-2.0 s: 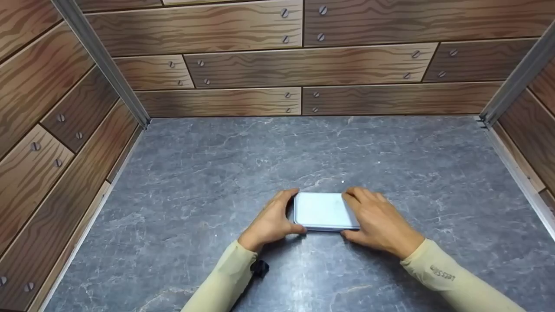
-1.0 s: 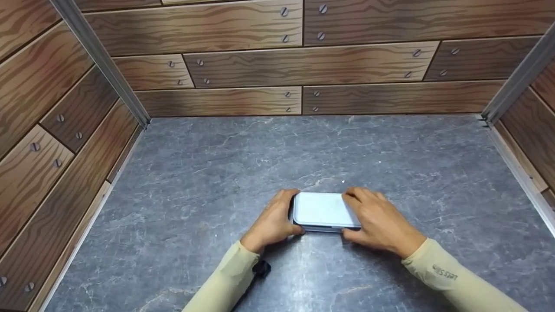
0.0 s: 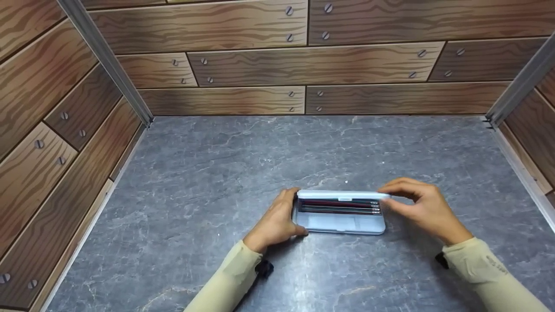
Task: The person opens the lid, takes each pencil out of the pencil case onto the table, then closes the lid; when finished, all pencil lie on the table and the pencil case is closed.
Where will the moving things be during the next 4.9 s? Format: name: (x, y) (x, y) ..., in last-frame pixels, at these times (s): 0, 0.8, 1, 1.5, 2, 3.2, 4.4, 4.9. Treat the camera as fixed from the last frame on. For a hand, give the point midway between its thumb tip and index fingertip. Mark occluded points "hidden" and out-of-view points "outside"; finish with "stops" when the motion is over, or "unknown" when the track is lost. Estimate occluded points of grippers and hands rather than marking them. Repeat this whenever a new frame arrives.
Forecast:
light blue pencil case: (340, 212) (341, 202) stops
dark striped pencil: hidden hidden hidden hidden hidden hidden (357, 191) (391, 185)
right hand: (385, 200) (384, 169) (382, 165) (381, 165) (365, 186) (355, 211) (375, 200) (404, 195)

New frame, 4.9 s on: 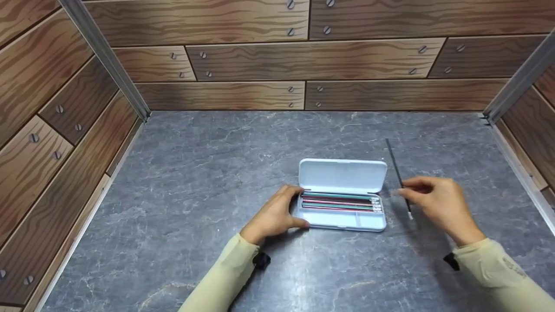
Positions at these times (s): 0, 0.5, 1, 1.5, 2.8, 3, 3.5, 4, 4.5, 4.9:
dark striped pencil: (399, 179) (397, 213) (390, 212) (382, 215) stops
red striped pencil: hidden hidden hidden hidden (338, 202) (339, 202) (350, 198) (392, 187) (411, 196) (406, 206)
right hand: (403, 191) (404, 223) (396, 226) (390, 205) (362, 209) (363, 209) (374, 208) (410, 204) (421, 214) (414, 222)

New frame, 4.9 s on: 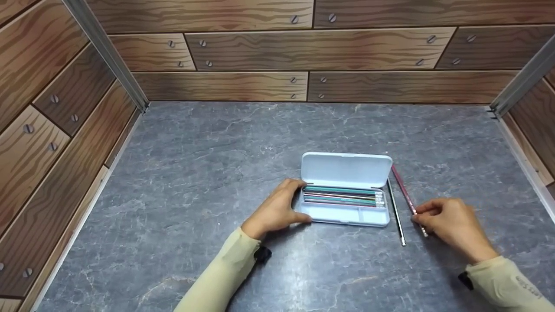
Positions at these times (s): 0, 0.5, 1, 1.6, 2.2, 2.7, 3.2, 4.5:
teal striped pencil: hidden hidden hidden hidden hidden (345, 195) (346, 192) (419, 181)
right hand: (417, 217) (411, 223) (409, 224) (397, 204) (367, 205) (368, 206) (369, 205) (432, 202)

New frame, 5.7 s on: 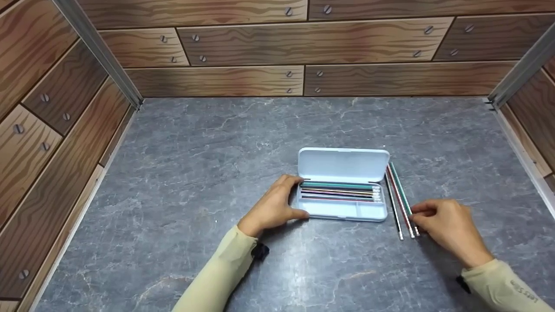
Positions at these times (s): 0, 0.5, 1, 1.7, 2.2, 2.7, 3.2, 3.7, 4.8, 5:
dark striped pencil: hidden hidden hidden hidden hidden hidden hidden hidden (354, 180) (366, 174)
right hand: (415, 216) (412, 211) (375, 196) (362, 198) (361, 196) (361, 196) (359, 196) (360, 199) (376, 198) (386, 194)

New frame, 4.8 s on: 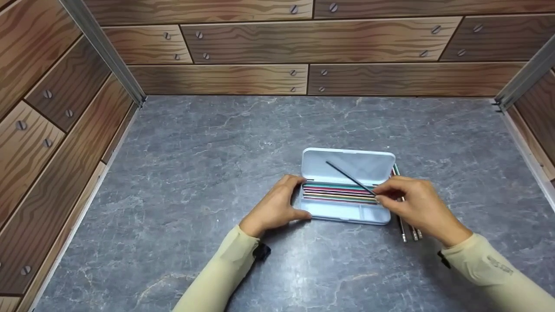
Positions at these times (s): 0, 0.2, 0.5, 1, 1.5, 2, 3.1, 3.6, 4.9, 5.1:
dark striped pencil: (361, 185) (372, 179) (397, 170) (419, 183) (415, 196) (414, 199) stops
right hand: (380, 199) (390, 196) (411, 189) (428, 202) (425, 212) (423, 215) (393, 193) (372, 199) stops

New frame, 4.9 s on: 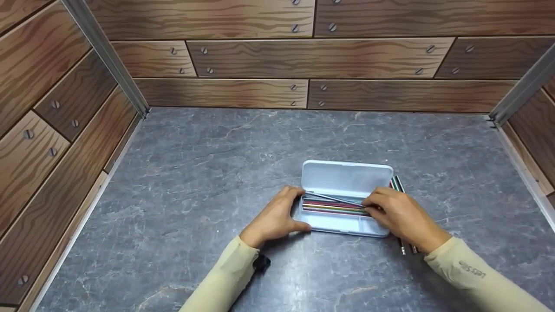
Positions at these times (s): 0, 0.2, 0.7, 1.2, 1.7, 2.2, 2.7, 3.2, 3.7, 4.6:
dark striped pencil: (344, 202) (348, 198) (379, 185) (411, 182) (420, 204) (419, 209) (420, 212) (416, 205) stops
right hand: (369, 211) (372, 210) (398, 204) (422, 206) (430, 224) (427, 226) (426, 229) (428, 225) (403, 208) (366, 210)

